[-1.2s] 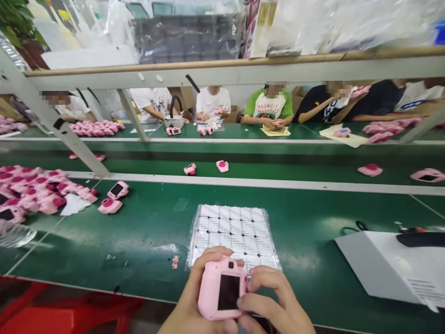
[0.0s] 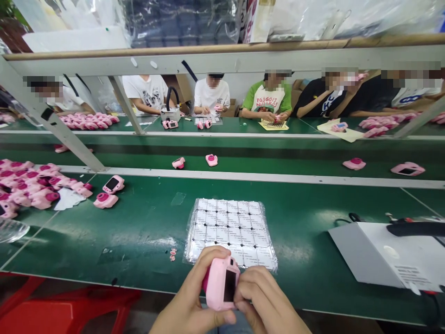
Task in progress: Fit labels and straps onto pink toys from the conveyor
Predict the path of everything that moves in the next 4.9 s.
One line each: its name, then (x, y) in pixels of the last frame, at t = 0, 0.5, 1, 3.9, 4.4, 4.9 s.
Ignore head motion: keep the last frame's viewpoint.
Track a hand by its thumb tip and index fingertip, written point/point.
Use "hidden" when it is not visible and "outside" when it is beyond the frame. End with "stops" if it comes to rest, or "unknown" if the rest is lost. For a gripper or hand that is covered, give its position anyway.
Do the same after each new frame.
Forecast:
pink toy camera: (222, 283) (223, 289) (233, 303) (400, 191) (400, 191) hidden
left hand: (229, 325)/(223, 258) outside/(235, 267) (221, 266)/(240, 279) unknown
right hand: (241, 300)/(239, 311) (240, 307)/(239, 317) (244, 320)/(237, 317) unknown

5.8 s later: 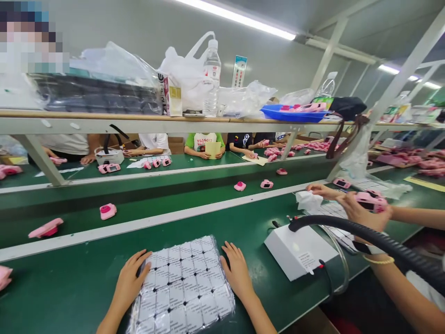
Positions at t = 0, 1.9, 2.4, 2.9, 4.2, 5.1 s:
pink toy camera: (267, 185) (267, 185) (254, 184) (166, 274) outside outside
right hand: (223, 256)/(222, 247) (249, 186)/(261, 182) (248, 183)/(259, 181) (171, 286)/(161, 252) (182, 330)/outside (186, 325)/outside

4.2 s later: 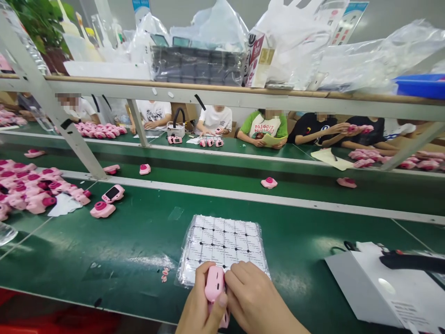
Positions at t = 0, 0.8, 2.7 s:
pink toy camera: (216, 289) (222, 291) (183, 246)
left hand: (220, 286)/(216, 265) (220, 280)/(226, 270) (197, 242)/(199, 231)
right hand: (234, 283)/(232, 297) (239, 281)/(243, 298) (222, 267)/(216, 258)

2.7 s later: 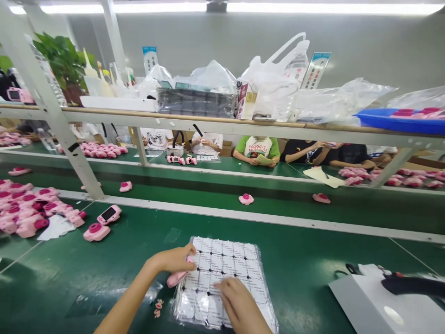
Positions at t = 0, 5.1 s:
pink toy camera: (179, 272) outside
left hand: (194, 267)/(196, 255) outside

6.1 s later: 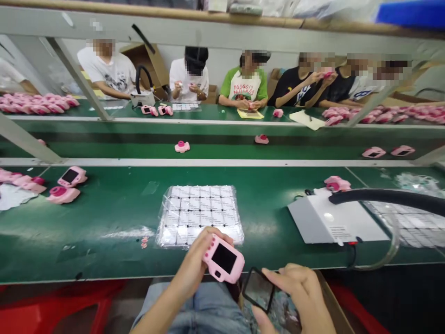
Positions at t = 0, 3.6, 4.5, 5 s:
pink toy camera: (224, 259) (170, 147) stops
pink toy camera: (337, 185) (337, 185) (337, 185) (323, 176)
left hand: (216, 234)/(223, 241) (179, 156)/(177, 151) (180, 197)/(184, 189) unknown
right hand: (260, 299)/(261, 272) (245, 217)/(243, 215) (279, 164)/(284, 162) unknown

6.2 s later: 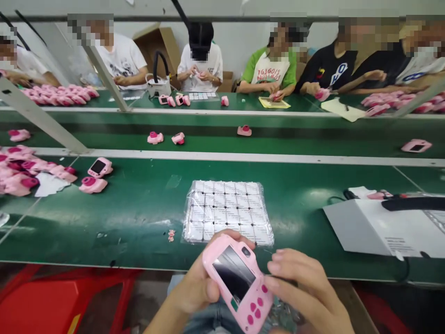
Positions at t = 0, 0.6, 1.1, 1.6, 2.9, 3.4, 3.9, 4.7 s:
pink toy camera: (238, 281) (238, 275) (215, 255) (187, 248) (203, 246) (228, 320) (240, 315) (234, 284)
black-framed screen cover: hidden hidden hidden hidden (236, 258) (253, 322) (263, 299) (249, 262)
white backing paper: hidden hidden hidden hidden (236, 258) (253, 322) (263, 299) (302, 333)
clear protective film: (233, 273) (265, 293) hidden hidden hidden hidden hidden hidden
left hand: (218, 293)/(238, 236) (247, 324)/(244, 249) (220, 273)/(223, 232) (191, 263)/(205, 233) (198, 271)/(213, 235) (248, 315)/(260, 311) (260, 298)/(276, 286) (245, 259)/(257, 256)
right hand: (272, 313)/(262, 281) (275, 295)/(266, 299) (317, 308)/(306, 297) (265, 312)/(260, 311) (240, 252)/(238, 253) (254, 316)/(256, 309) (276, 289)/(268, 287) (318, 329)/(313, 321)

